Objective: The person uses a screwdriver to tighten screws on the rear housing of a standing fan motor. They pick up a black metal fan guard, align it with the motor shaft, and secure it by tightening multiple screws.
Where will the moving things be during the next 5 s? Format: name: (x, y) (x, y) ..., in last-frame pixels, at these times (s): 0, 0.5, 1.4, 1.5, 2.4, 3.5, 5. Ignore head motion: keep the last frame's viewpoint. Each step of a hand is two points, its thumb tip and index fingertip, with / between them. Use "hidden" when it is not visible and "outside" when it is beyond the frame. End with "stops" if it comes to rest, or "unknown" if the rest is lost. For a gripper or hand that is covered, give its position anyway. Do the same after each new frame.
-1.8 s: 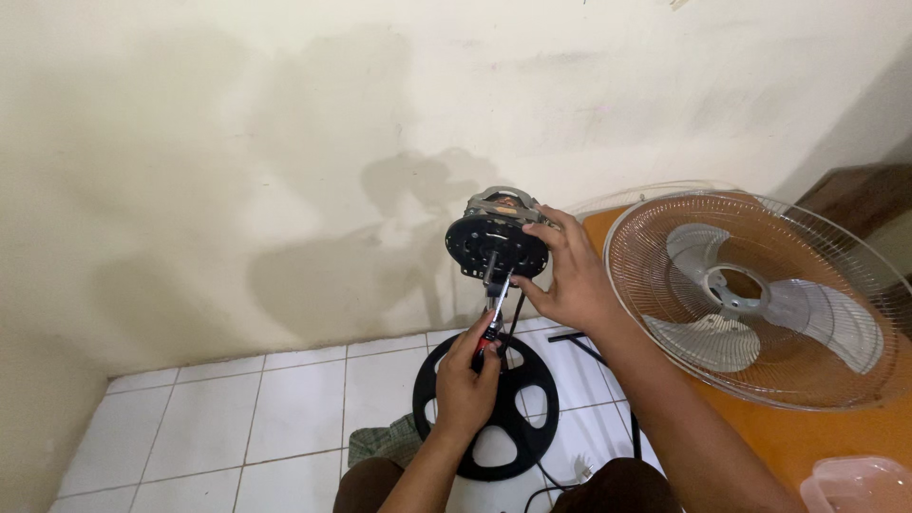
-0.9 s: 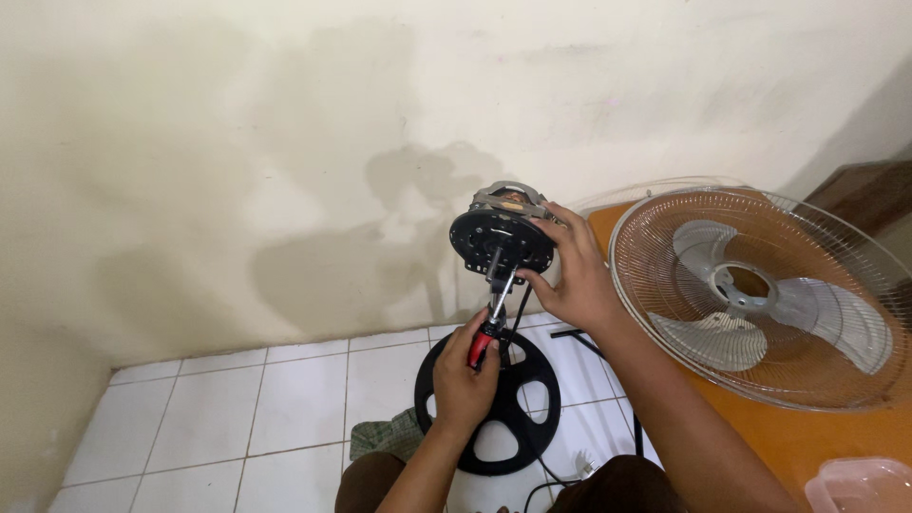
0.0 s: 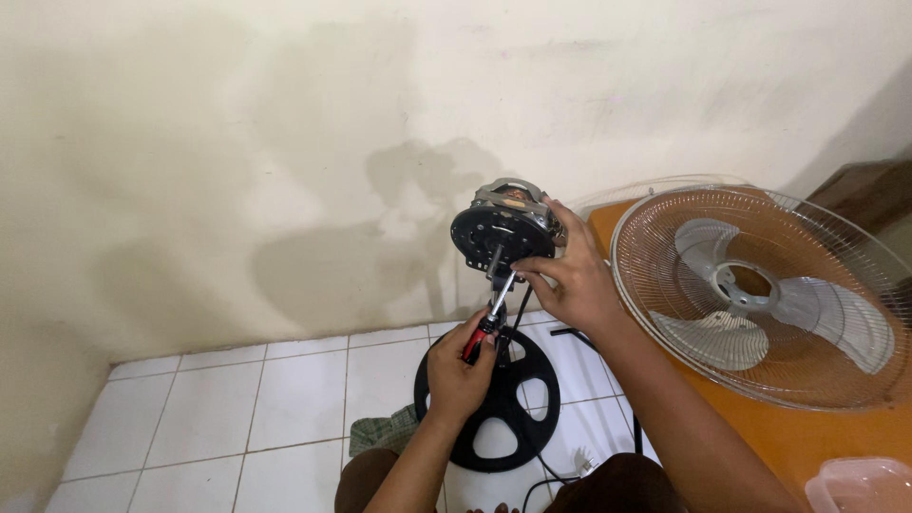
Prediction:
right hand: (522, 276)/(517, 268) (520, 277)/(517, 266) (523, 269)/(530, 200) (520, 263)/(527, 196) (529, 242)/(530, 198) (526, 235)/(533, 200) (519, 237)/(530, 203)

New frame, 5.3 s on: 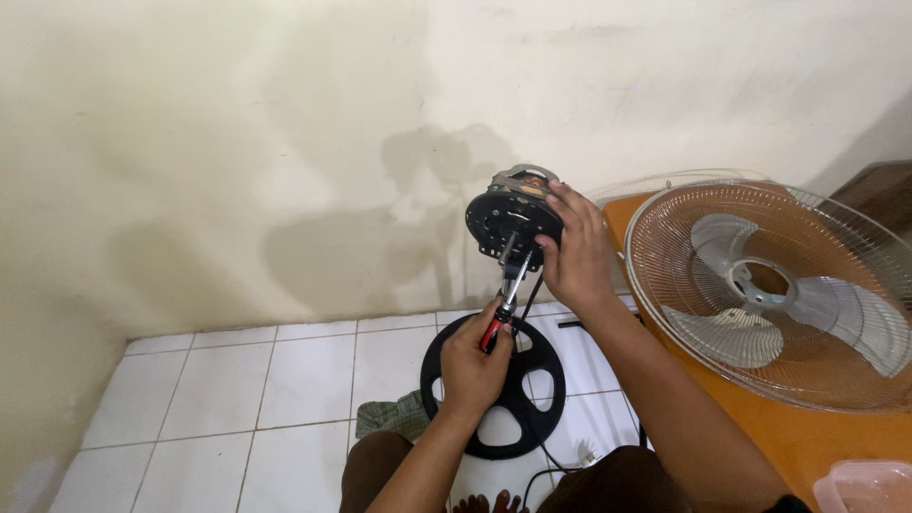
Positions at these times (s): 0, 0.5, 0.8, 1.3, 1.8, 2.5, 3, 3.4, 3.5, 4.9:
left hand: (507, 327)/(500, 296) (506, 326)/(494, 298) (503, 325)/(493, 299) (498, 326)/(494, 299) (493, 322)/(483, 324) (490, 328)/(481, 319) (483, 318)/(479, 313) (493, 328)/(483, 309) (491, 325)/(481, 308) (480, 316)/(479, 311)
right hand: (538, 231)/(550, 197) (533, 261)/(537, 225) (533, 267)/(527, 253) (533, 266)/(526, 253) (534, 267)/(530, 254) (534, 265)/(532, 251) (534, 264)/(533, 252) (533, 263)/(532, 251) stops

